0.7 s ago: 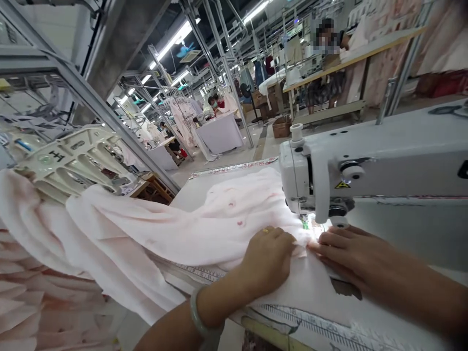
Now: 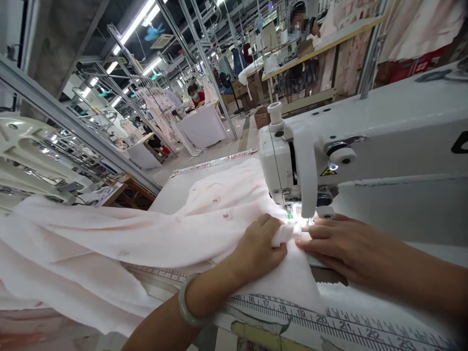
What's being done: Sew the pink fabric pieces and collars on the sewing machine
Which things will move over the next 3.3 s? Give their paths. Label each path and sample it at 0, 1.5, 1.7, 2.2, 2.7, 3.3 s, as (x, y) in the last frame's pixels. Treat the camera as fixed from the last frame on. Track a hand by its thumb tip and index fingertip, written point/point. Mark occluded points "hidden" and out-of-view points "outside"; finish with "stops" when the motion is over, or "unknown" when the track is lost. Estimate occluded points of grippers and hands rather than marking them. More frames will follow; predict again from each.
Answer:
left hand: (280, 242)/(284, 237) (283, 234)/(293, 228) (283, 231)/(291, 227) (281, 233)/(286, 234) (292, 245)/(296, 246) (275, 245)/(286, 239)
right hand: (305, 248)/(299, 256) (305, 234)/(295, 230) (309, 234)/(301, 237) (307, 266)/(303, 278) (306, 281)/(308, 297) (308, 273)/(304, 286)

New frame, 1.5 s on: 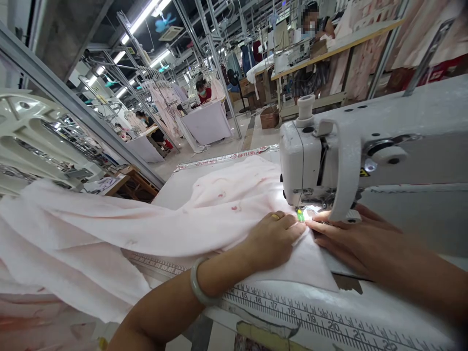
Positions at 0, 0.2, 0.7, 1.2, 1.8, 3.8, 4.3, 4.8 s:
left hand: (291, 236)/(302, 230) (292, 233)/(300, 229) (291, 235)/(295, 236) (300, 248)/(304, 249) (285, 247)/(296, 242) (304, 252)/(308, 248) (296, 238)/(300, 234) (288, 230)/(297, 227)
right hand: (318, 238)/(305, 233) (323, 238)/(313, 240) (321, 271)/(314, 283) (320, 286)/(319, 303) (322, 279)/(315, 291) (328, 249)/(307, 244) (322, 242)/(301, 235) (318, 237)/(305, 233)

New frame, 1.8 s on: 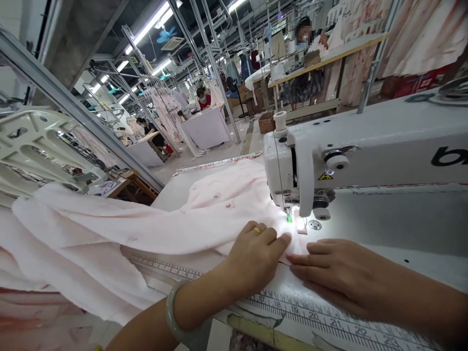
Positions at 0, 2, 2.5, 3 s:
left hand: (273, 245)/(284, 240) (291, 249)/(295, 246) (285, 237)/(289, 233) (278, 229)/(286, 227)
right hand: (302, 272)/(299, 284) (309, 244)/(294, 242) (306, 239)/(288, 234) (303, 235)/(293, 232)

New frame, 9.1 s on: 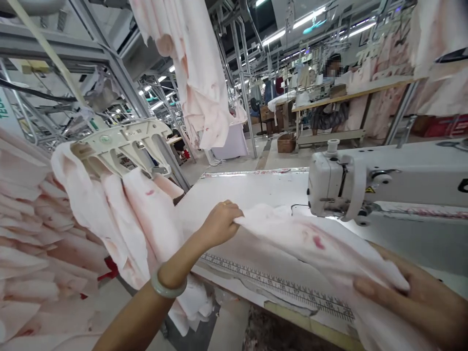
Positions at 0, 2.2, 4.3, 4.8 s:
curved pink fabric piece: (311, 244) (261, 262) (263, 237) (262, 240)
left hand: (234, 222)/(240, 226) (286, 258)/(297, 251) (307, 245)/(322, 243) (309, 244)/(320, 243)

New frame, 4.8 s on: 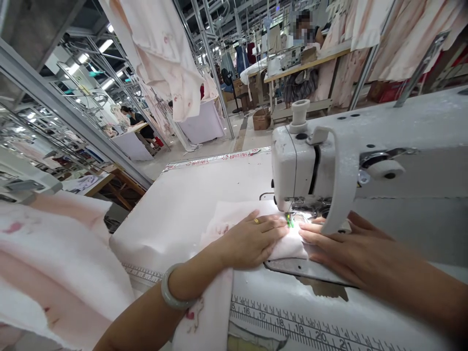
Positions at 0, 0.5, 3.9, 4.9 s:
curved pink fabric piece: (225, 244) (222, 251) (182, 218) (182, 218)
ruffled pink fabric piece: hidden hidden (232, 292) (255, 286)
left hand: (277, 244)/(289, 237) (273, 242)/(288, 240) (242, 220)/(240, 210) (270, 248)/(287, 245)

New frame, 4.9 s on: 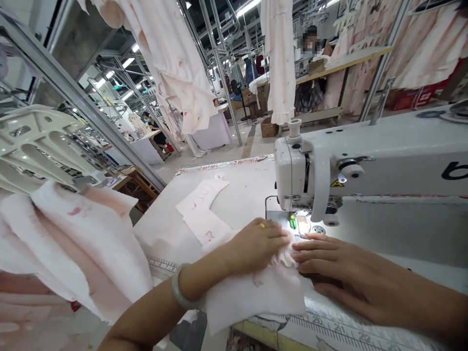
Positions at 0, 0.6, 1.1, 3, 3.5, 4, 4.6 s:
curved pink fabric piece: (199, 216) (199, 216) (199, 216) (199, 216) (199, 216) (199, 216) (153, 292)
ruffled pink fabric piece: (260, 278) (264, 266) (265, 266) (266, 253) (266, 245) (267, 244) (252, 245)
left hand: (274, 245)/(290, 243) (279, 237)/(294, 236) (278, 238)/(293, 234) (281, 236)/(294, 236) (275, 228)/(289, 225) (272, 224)/(285, 214) (215, 285)/(214, 288)
right hand: (316, 283)/(295, 269) (305, 256)/(288, 234) (309, 252)/(296, 242) (310, 250)/(293, 236) unknown

